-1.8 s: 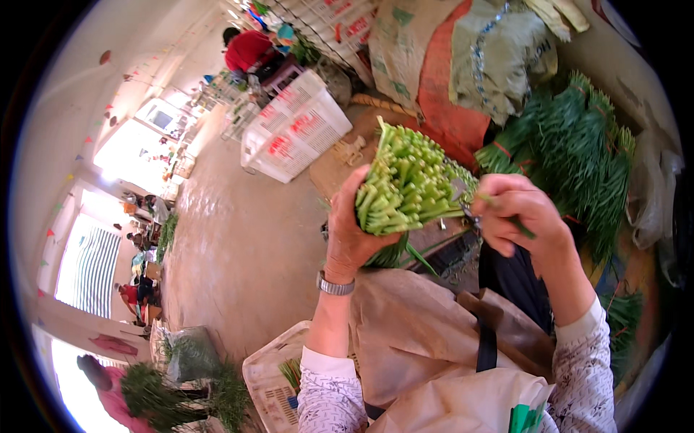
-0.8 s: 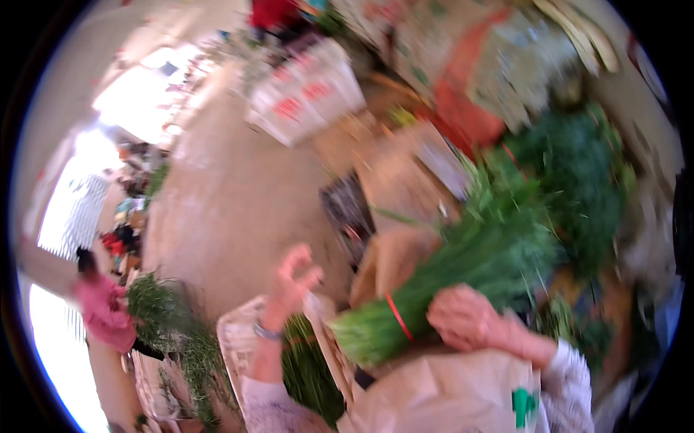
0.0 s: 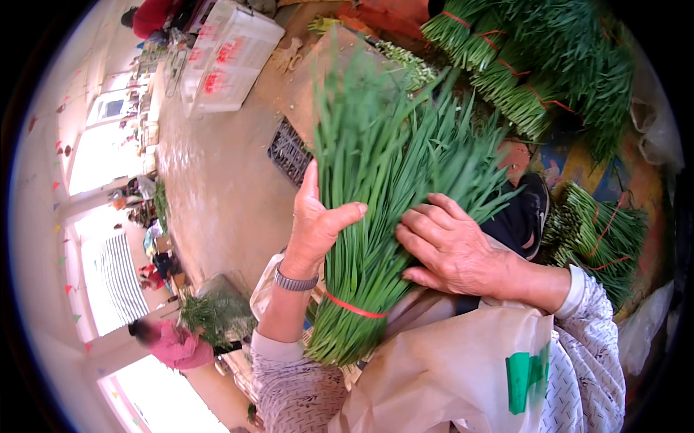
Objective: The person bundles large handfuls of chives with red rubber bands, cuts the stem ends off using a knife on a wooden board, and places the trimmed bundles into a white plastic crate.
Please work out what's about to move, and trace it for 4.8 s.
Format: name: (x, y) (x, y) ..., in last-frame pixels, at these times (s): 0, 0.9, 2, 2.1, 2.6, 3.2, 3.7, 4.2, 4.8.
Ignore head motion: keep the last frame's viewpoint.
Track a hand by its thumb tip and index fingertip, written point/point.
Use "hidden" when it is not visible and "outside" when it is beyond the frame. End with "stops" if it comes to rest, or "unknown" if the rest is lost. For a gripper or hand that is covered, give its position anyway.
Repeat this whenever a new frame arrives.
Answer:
banded chive bundle: (382, 211) (378, 215) (415, 228) (402, 233) (365, 228) (366, 234) (368, 235) (369, 220) (357, 226)
left hand: (370, 210)/(348, 154) (367, 225)/(321, 165) (413, 224)/(377, 139) (408, 220)/(384, 139) (353, 213)/(329, 155) (354, 214)/(326, 153) (355, 212)/(324, 152) (365, 218)/(321, 156) (321, 240)/(287, 192)
right hand: (415, 276)/(405, 235) (402, 240)/(387, 218) (503, 163)/(507, 155) (431, 250)/(430, 226) (416, 279)/(401, 268) (384, 244)/(403, 224) (420, 229)/(421, 222) (392, 244)/(396, 223) (400, 294)/(394, 240)

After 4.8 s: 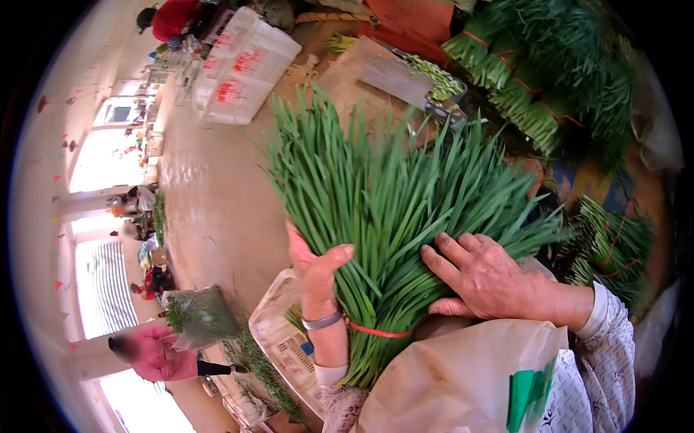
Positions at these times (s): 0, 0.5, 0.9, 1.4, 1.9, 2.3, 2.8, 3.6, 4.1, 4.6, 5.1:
banded chive bundle: (390, 233) (384, 236) (387, 230) (386, 235) (385, 236) (414, 236) (393, 243) (455, 205) (449, 245) (278, 312) (390, 329)
left hand: (349, 246)/(312, 193) (359, 247)/(319, 186) (363, 245)/(328, 185) (365, 243)/(331, 181) (370, 243)/(335, 179) (403, 239)/(349, 166) (353, 254)/(314, 196) (394, 323)/(364, 248) (412, 319)/(410, 244) (286, 367)/(246, 318) (405, 366)/(390, 349)
right hand: (434, 307)/(429, 248) (455, 280)/(451, 235) (427, 175)/(420, 162) (436, 137)/(439, 137) (411, 163)/(415, 156) (473, 178)/(472, 168) (464, 296)/(458, 248) (486, 198)/(470, 173) (600, 164)/(595, 138) (576, 112)/(566, 98) (526, 68)/(517, 61)

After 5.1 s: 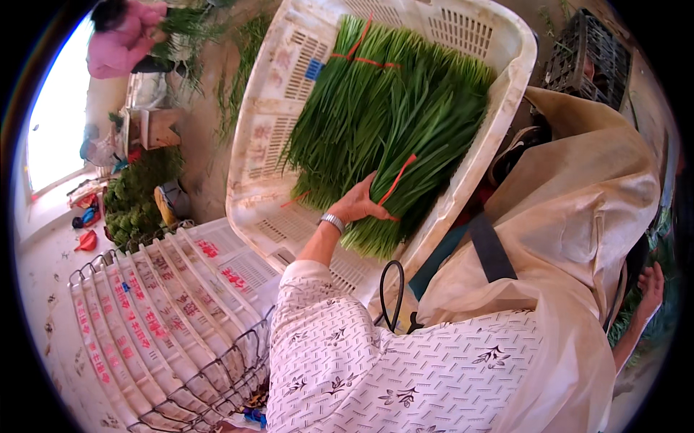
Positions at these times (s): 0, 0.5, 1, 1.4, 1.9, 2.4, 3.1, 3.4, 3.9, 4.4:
banded chive bundle: (418, 162) (416, 188) (417, 189) (404, 194) (410, 193) (405, 199) (409, 190) (403, 197) (416, 182) (407, 189)
left hand: (388, 212)/(382, 173) (393, 248)/(371, 199) (389, 248)/(376, 210) (370, 244)/(373, 225) (388, 242)/(366, 207) (370, 239)/(381, 223) (395, 243)/(374, 214) (395, 231)/(376, 189) (412, 205)/(410, 173) (402, 229)/(366, 203)
right hand: (652, 271)/(654, 262) (656, 251)/(657, 239) (651, 245)/(652, 233) (650, 242)/(650, 231) (645, 238)/(646, 226) (647, 242)/(649, 227) (645, 242)/(645, 228) (635, 259)/(637, 247) (642, 287)/(647, 276) (545, 130)/(524, 107)

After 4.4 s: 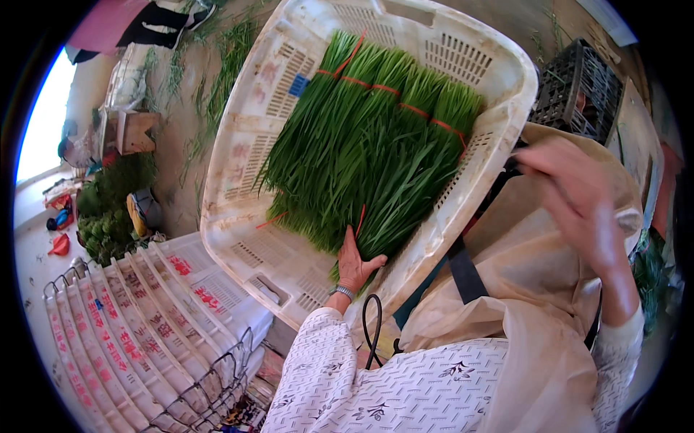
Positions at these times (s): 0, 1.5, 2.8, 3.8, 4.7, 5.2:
banded chive bundle: (390, 211) (413, 210) (413, 210) (383, 178) hidden hidden
left hand: (384, 252)/(349, 223) (399, 263)/(366, 231) (400, 261)/(367, 230) (408, 225)/(390, 185) (515, 162)/(512, 113) (563, 145)/(558, 94)
right hand: (551, 183)/(536, 159) (426, 132)/(427, 135) (438, 152)/(433, 147) (520, 151)/(529, 148) (590, 357)/(584, 369) (581, 362)/(580, 363)

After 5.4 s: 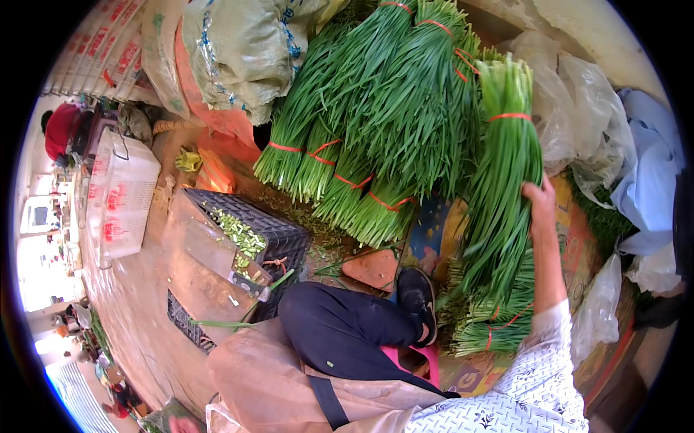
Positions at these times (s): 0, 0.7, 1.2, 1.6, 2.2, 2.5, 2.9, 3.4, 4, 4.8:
banded chive bundle: (504, 179) (82, 356) (191, 323) (211, 311) (217, 313) (223, 314) (227, 307) (218, 314) stops
steel cleaver: (211, 251) (211, 251) (220, 229) (213, 220) (214, 264) (218, 256) (212, 240) (221, 233) (218, 247) (233, 247)
right hand: (522, 185)/(520, 163) (212, 291)/(185, 265) (260, 255)/(246, 243) (257, 261)/(274, 261) (251, 289)/(255, 284) (249, 275)/(255, 272) (244, 275)/(250, 263) (251, 257)/(262, 253) (245, 268)/(254, 262) (254, 277)/(266, 277)

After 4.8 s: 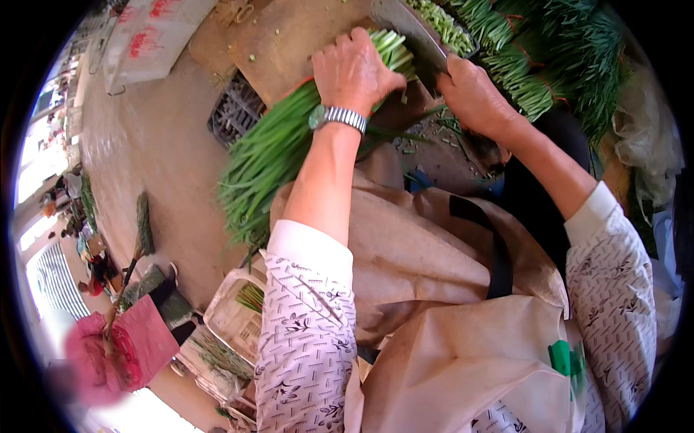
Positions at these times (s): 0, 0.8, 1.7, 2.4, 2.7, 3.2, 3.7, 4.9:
banded chive bundle: (301, 124) (174, 163) (370, 236) (388, 226) (385, 236) (382, 244) (387, 250) (383, 280)
steel cleaver: (410, 35) (394, 41) hidden hidden hidden hidden hidden hidden
left hand: (393, 78)/(360, 50) (186, 131)/(101, 118) (297, 282)/(252, 220) (390, 263)/(312, 178) (359, 250)/(311, 180) (358, 272)/(305, 199) (377, 266)/(321, 200) (342, 284)/(332, 247)
right hand: (432, 76)/(440, 85) (433, 96)/(425, 65) (449, 254)/(418, 257) (428, 276)/(411, 267) (439, 279)/(427, 268) (421, 276)/(424, 273) (428, 189)/(431, 181) (433, 227)/(419, 228)

